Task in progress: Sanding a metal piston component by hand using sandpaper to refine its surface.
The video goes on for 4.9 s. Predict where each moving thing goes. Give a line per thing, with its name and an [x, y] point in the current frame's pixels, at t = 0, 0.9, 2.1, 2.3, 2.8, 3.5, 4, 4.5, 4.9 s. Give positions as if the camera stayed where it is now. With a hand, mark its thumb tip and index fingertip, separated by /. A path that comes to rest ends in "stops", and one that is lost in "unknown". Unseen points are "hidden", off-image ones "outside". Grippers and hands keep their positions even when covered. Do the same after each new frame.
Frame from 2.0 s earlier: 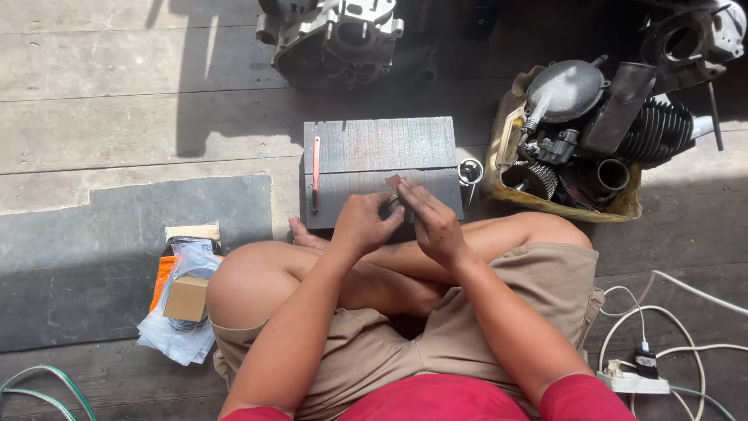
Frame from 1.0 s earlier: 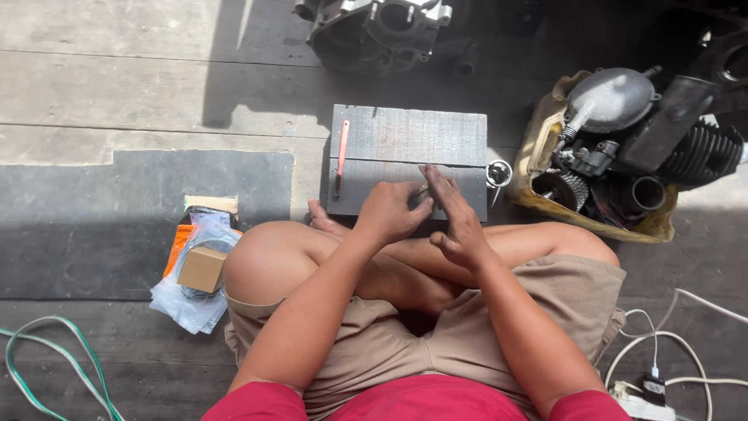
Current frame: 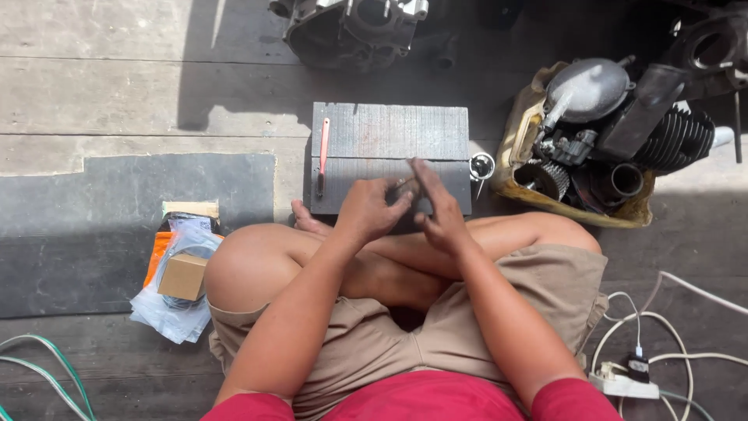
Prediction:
dark oblong metal cover: [402, 192] [400, 194] [402, 197] [401, 198] [364, 153] [301, 124] [357, 155] [401, 173] [404, 172]
folded orange-brown sandpaper: hidden hidden hidden hidden [417, 166] [457, 150] stops
small red-handled brush: [323, 156] [323, 156] [323, 156] [323, 156] [323, 156] [393, 159] [442, 162] [435, 173] [417, 173]
left hand: [411, 194]/[399, 199] [402, 203]/[386, 194] [402, 217]/[395, 196] [401, 219]/[394, 196] [365, 179]/[350, 171] [261, 125]/[280, 152] [323, 136]/[333, 159] [398, 193]/[386, 181] [402, 196]/[392, 187]
right hand: [419, 228]/[415, 161] [424, 208]/[419, 184] [438, 192]/[419, 186] [436, 192]/[417, 187] [417, 173]/[421, 140] [336, 186]/[336, 183] [457, 176]/[453, 174] [437, 191]/[434, 167] [429, 196]/[418, 175]

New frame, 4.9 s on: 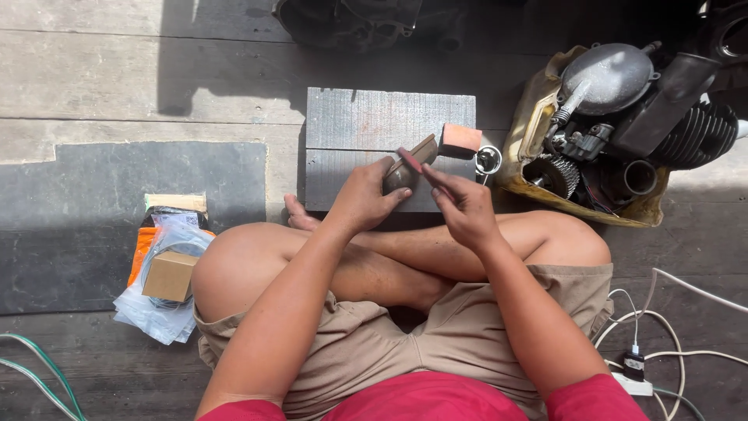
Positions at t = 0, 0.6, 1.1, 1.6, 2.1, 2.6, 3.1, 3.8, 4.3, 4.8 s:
dark oblong metal cover: [408, 166] [409, 166] [411, 171] [411, 177] [409, 176] [408, 173] [409, 164] [403, 166] [396, 170] [406, 186]
small red-handled brush: [424, 171] [430, 172] [428, 188] [432, 180] [446, 162] [457, 164] [459, 161] [423, 186] [410, 214] [413, 211]
left hand: [406, 192]/[395, 181] [407, 192]/[396, 183] [409, 196]/[399, 190] [404, 199]/[396, 192] [407, 197]/[394, 191] [402, 196]/[389, 188] [412, 191]/[395, 185] [381, 157]/[394, 169] [372, 143]/[395, 161] [402, 144]/[428, 177]
right hand: [435, 191]/[423, 169] [439, 195]/[429, 173] [439, 201]/[427, 183] [435, 183]/[422, 175] [450, 178]/[442, 159] [458, 178]/[453, 162] [452, 176]/[449, 160] [426, 201]/[419, 182] [425, 214]/[410, 208] [435, 202]/[417, 200]

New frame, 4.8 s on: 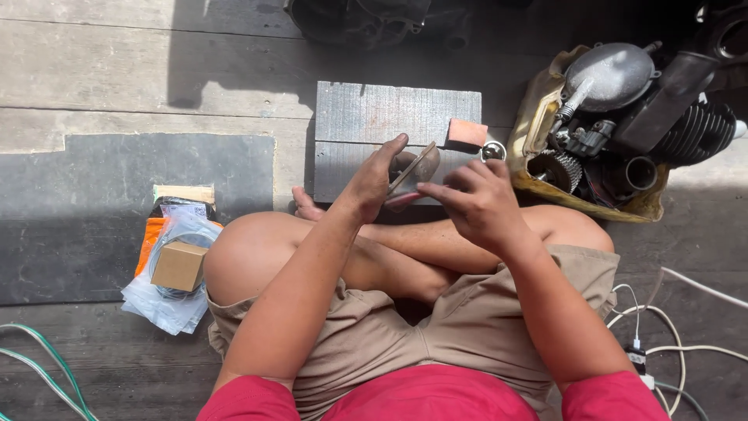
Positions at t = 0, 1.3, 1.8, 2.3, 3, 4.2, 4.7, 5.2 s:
dark oblong metal cover: [411, 174] [415, 175] [421, 165] [422, 169] [412, 177] [418, 170] [423, 155] [415, 154]
small red-handled brush: [421, 194] [447, 168] [452, 165] [441, 177] [461, 152] [469, 151] [448, 161] [444, 165]
left hand: [409, 132]/[433, 166] [405, 165]/[416, 167] [411, 181]/[418, 155] [411, 148]/[425, 154] [405, 156]/[423, 137] [415, 179]/[420, 118] [394, 159]/[420, 120] [378, 142]/[389, 139]
right hand: [440, 191]/[422, 189] [463, 173]/[448, 165] [467, 174]/[450, 164] [449, 184]/[434, 174] [474, 165]/[462, 148] [477, 168]/[470, 150] [453, 176]/[447, 155] [446, 173]/[442, 149]

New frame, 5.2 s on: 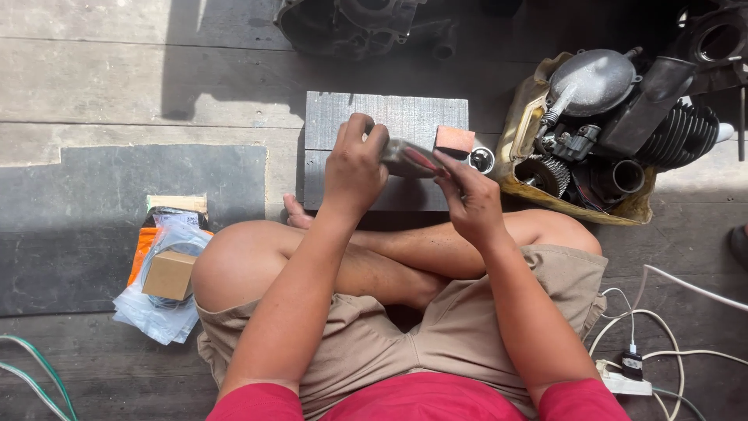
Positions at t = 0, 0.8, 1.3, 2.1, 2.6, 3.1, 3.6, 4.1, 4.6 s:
small red-handled brush: [435, 168] [444, 176] [427, 188] [426, 189] [439, 177] [452, 168] [445, 169] [420, 184] [432, 179]
left hand: [370, 147]/[380, 144] [379, 176]/[387, 172] [382, 176]/[389, 173] [380, 171]/[388, 166] [374, 170]/[387, 160] [373, 168]/[384, 158] stops
right hand: [437, 177]/[432, 153] [447, 193]/[441, 177] [432, 206]/[426, 188] [435, 204]/[425, 187] [445, 193]/[437, 176] [457, 184]/[447, 166] [453, 184]/[443, 168] [429, 201]/[419, 185] [438, 191]/[431, 176]

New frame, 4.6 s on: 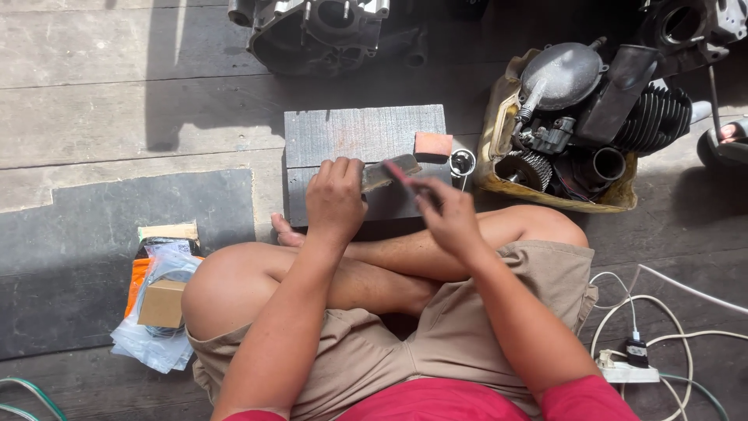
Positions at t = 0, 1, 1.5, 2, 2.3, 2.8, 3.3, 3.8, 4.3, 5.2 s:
dark oblong metal cover: [385, 173] [384, 173] [382, 171] [371, 171] [380, 168] [374, 184] [378, 190] [378, 188] [388, 200] [394, 202]
small red-handled brush: [409, 186] [396, 193] [426, 173] [418, 182] [415, 185] [407, 196] [408, 199] [420, 192] [419, 194] [435, 195]
left hand: [348, 181]/[358, 172] [347, 182]/[358, 173] [345, 179]/[355, 173] [331, 188]/[333, 169] [347, 185]/[357, 145] [365, 180]/[326, 148] [367, 183]/[350, 162] [373, 202]/[365, 169] [385, 217]/[378, 185] [387, 222]/[369, 198]
right hand: [416, 197]/[407, 183] [404, 209]/[395, 192] [432, 187]/[423, 171] [424, 195]/[415, 178] [421, 196]/[411, 179] [413, 208]/[403, 191] [416, 216]/[406, 198] [421, 210]/[416, 193] [425, 207]/[415, 190] [443, 206]/[434, 192]

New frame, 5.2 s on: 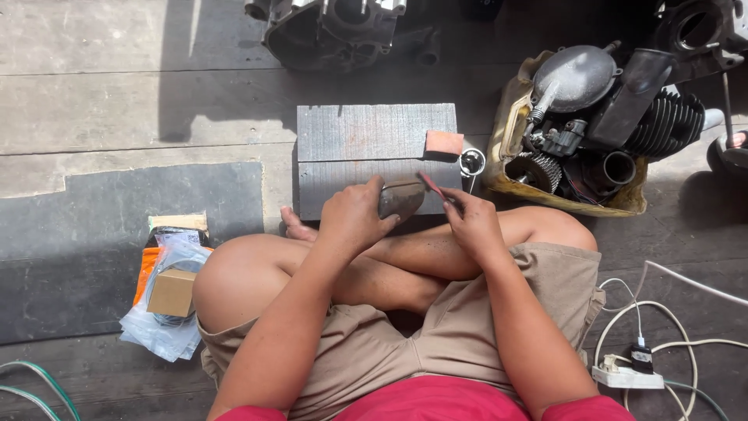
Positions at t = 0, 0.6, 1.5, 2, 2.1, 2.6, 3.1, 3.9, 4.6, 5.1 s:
dark oblong metal cover: [400, 200] [395, 197] [393, 188] [390, 187] [390, 190] [393, 193] [392, 194] [387, 192] [375, 186] [367, 186]
small red-handled brush: [441, 194] [428, 194] [413, 200] [409, 203] [421, 187] [415, 196] [414, 200] [424, 197] [412, 193] [428, 188]
left hand: [393, 219]/[375, 195] [398, 213]/[380, 195] [396, 205]/[379, 191] [392, 209]/[375, 198] [394, 207]/[377, 198] [392, 212]/[377, 203] [393, 213]/[378, 199] [388, 209]/[373, 191] [367, 197]/[349, 175] [355, 180]/[337, 172]
right hand: [449, 205]/[440, 191] [434, 206]/[426, 190] [424, 212]/[414, 195] [417, 213]/[406, 196] [427, 199]/[419, 186] [423, 206]/[414, 190] [421, 211]/[412, 195] [430, 212]/[421, 195] [421, 207]/[413, 193] [435, 202]/[427, 179]

